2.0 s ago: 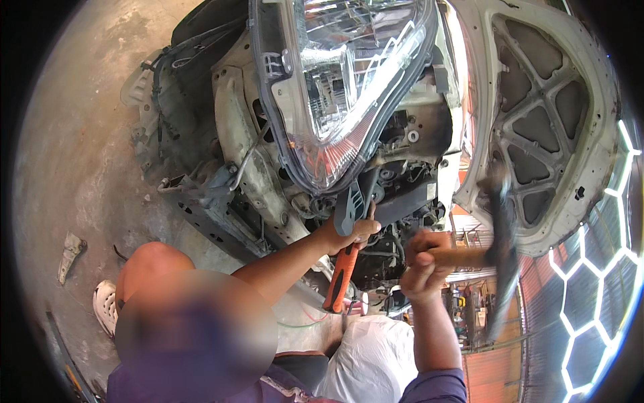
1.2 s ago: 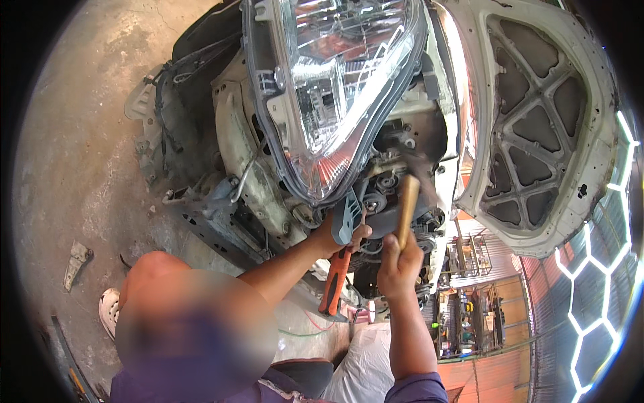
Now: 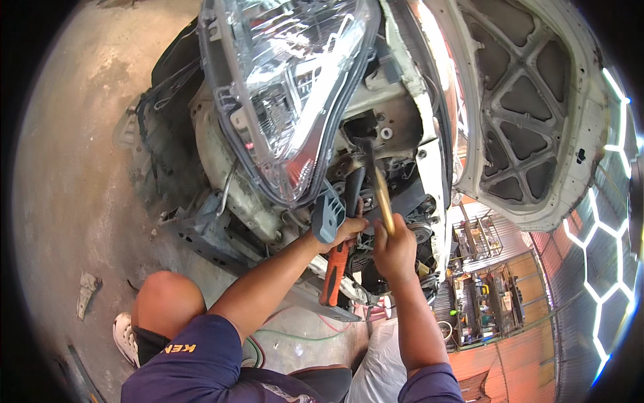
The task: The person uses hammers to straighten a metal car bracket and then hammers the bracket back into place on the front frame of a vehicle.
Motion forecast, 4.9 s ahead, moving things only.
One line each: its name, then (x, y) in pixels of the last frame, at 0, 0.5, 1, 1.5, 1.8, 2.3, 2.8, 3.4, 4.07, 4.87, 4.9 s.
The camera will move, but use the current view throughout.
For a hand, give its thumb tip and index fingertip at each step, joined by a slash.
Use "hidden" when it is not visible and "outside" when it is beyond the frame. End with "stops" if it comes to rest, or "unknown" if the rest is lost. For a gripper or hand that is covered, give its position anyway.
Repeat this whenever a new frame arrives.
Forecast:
sledgehammer with orange and black handle: (343, 238) (343, 232) (334, 237) (333, 242) (328, 236) (334, 232) (321, 237) (302, 266) (297, 298) (321, 227) (322, 228)
body hammer with wooden handle: (382, 196) (376, 206) (365, 199) (352, 190) (352, 188) (370, 195) (352, 208) (347, 294) (324, 282) (320, 228) (325, 229)
left hand: (372, 225)/(358, 219) (367, 220)/(357, 210) (356, 212)/(349, 198) (355, 217)/(344, 197) (345, 205)/(337, 190) (350, 213)/(343, 194) (338, 215)/(333, 200) (320, 273)/(313, 267) (309, 314)/(296, 301) (337, 191)/(317, 181) (337, 192)/(316, 181)
right hand: (378, 224)/(387, 231) (369, 229)/(374, 237) (355, 228)/(368, 233) (346, 223)/(360, 225) (349, 226)/(364, 229) (357, 221)/(367, 224) (347, 242)/(356, 243) (344, 308)/(350, 305) (322, 305)/(311, 302) (311, 248)/(303, 252) (316, 245)/(308, 248)

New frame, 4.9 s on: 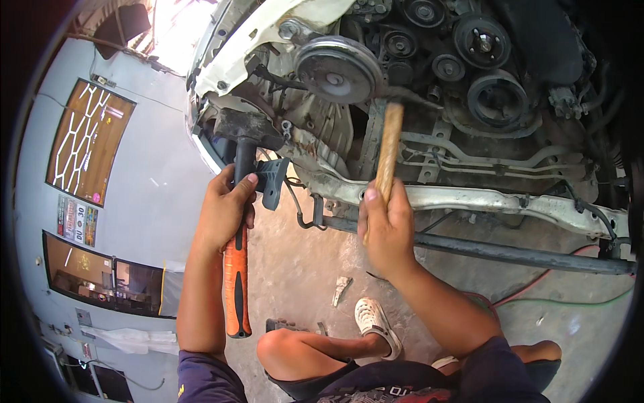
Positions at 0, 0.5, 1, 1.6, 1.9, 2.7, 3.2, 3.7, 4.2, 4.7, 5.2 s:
sledgehammer with orange and black handle: (240, 212) (239, 204) (191, 220) outside outside outside outside outside outside outside (204, 347)
body hammer with wooden handle: (387, 156) (346, 174) (430, 243) (255, 132) (257, 119) (242, 111) (250, 116) (272, 111) (304, 116) (292, 112) (419, 402)
left hand: (256, 175)/(254, 179) (259, 170)/(259, 172) (198, 206)/(208, 209) outside outside outside outside outside outside outside (211, 341)/(222, 325)
right hand: (368, 188)/(367, 196) (337, 211)/(346, 207) (439, 283)/(441, 254) (273, 131)/(243, 128) (266, 103)/(247, 118) (247, 102)/(231, 108) (254, 93)/(233, 108) (280, 108)/(262, 103) (315, 109)/(298, 107) (295, 104)/(288, 100) outside

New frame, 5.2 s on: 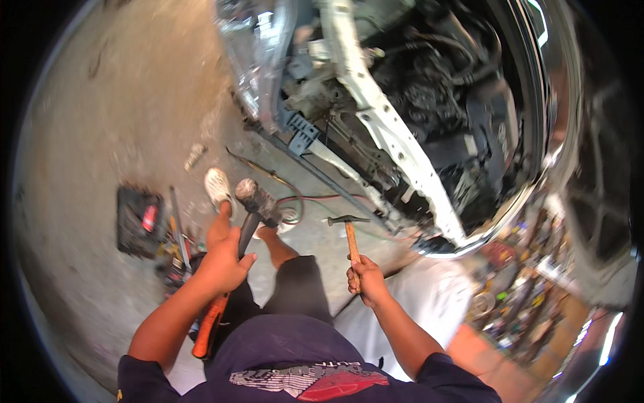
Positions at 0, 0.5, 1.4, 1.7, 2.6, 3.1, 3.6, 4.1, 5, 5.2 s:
sledgehammer with orange and black handle: (233, 262) (269, 166) (286, 99) (289, 101) (292, 99) (290, 101) (289, 102) (292, 99) stops
body hammer with wooden handle: (353, 250) (316, 245) (329, 149) (314, 145) (321, 149) (318, 142) (318, 156) (316, 162) (327, 145) (332, 159)
left hand: (251, 254)/(240, 238) (310, 139)/(302, 139) (312, 100)/(308, 115) (308, 102)/(305, 117) (308, 103)/(307, 118) (308, 106)/(307, 119) (308, 108)/(306, 118) (308, 105)/(307, 120) (313, 99)/(310, 114) (314, 100)/(310, 113)
right hand: (353, 261)/(350, 257) (308, 260)/(305, 257) (316, 160)/(315, 160) (297, 157)/(296, 158) (306, 155)/(299, 156) (305, 157)/(295, 159) (308, 162)/(307, 164) (300, 158)/(293, 158) (315, 158)/(300, 159) (324, 161)/(306, 158)

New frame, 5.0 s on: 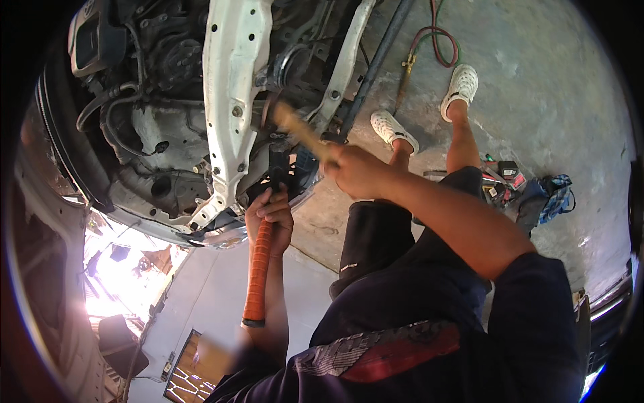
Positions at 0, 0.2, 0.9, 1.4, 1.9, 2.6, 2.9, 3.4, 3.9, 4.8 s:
sledgehammer with orange and black handle: (265, 230) (267, 227) (276, 231) (288, 221) (293, 218) (335, 290) (373, 282) (374, 278) (383, 280) (381, 283)
body hammer with wooden handle: (305, 134) (320, 119) (324, 117) (335, 109) (338, 106) (460, 122) (467, 132) (368, 174) (318, 137) (351, 170)
left hand: (265, 191)/(279, 184) (266, 188)/(278, 183) (271, 190)/(282, 185) (283, 179)/(288, 180) (284, 173)/(287, 176) (345, 280)/(346, 269) (376, 270)/(375, 260) (372, 265)/(373, 254) (383, 271)/(384, 260) (380, 267)/(381, 258)
right hand: (320, 155)/(331, 157) (317, 151)/(326, 157) (330, 151)/(340, 152) (336, 142)/(339, 144) (338, 134)/(344, 138) (476, 159)/(480, 149) (493, 158)/(496, 154) (391, 195)/(387, 175) (342, 156)/(352, 142) (350, 170)/(355, 152)

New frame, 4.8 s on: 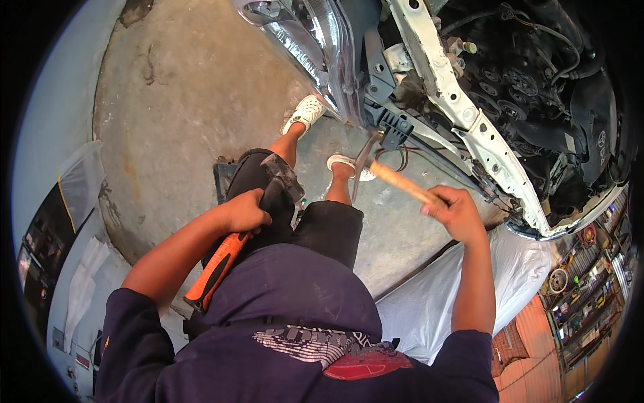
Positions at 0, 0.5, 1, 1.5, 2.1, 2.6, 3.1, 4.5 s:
sledgehammer with orange and black handle: (245, 230) (251, 232) (269, 247) (311, 280) (302, 279) (303, 276) (302, 274) (300, 268)
body hammer with wooden handle: (402, 184) (436, 162) (411, 184) (436, 152) (412, 173) (409, 166) (433, 152) (413, 220)
left hand: (271, 220)/(267, 208) (278, 224)/(273, 212) (292, 239)/(288, 228) (329, 276)/(324, 267) (320, 273)/(314, 263) (320, 272)/(314, 263) (320, 270)/(314, 261) (314, 265)/(307, 254)
right hand: (425, 203)/(429, 199) (442, 188)/(446, 185) (429, 204)/(435, 197) (435, 184)/(440, 175) (433, 196)/(433, 186) (422, 192)/(422, 181) (434, 182)/(439, 173) (416, 237)/(410, 235)

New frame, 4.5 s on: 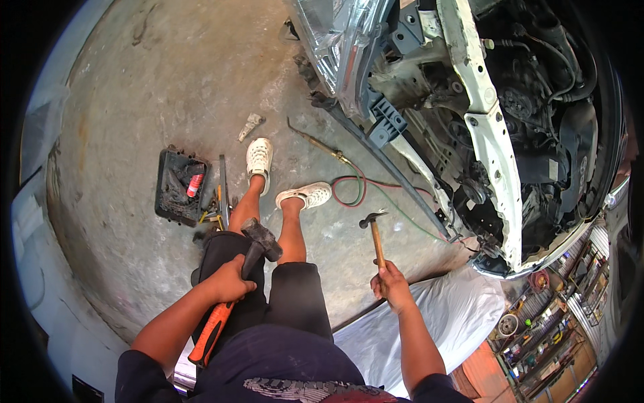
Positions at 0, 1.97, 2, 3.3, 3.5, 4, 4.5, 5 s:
sledgehammer with orange and black handle: (234, 288) (416, 141) (416, 139) (408, 107) (410, 103) (409, 91) (413, 90) (412, 97)
body hammer with wooden handle: (378, 248) (480, 89) (478, 87) (475, 93) (456, 111) (463, 106) (447, 107) (445, 100)
left hand: (253, 287)/(246, 272) (411, 106)/(418, 109) (410, 107)/(419, 110) (389, 79)/(414, 104) (391, 79)/(414, 102) (382, 68)/(410, 90) (384, 64)/(413, 91) (386, 71)/(413, 97)
right hand: (381, 268)/(373, 265) (487, 113)/(478, 87) (484, 107)/(475, 82) (483, 124)/(481, 94) (474, 145)/(461, 116) (476, 136)/(466, 105) (459, 126)/(446, 105) (458, 119)/(445, 93)

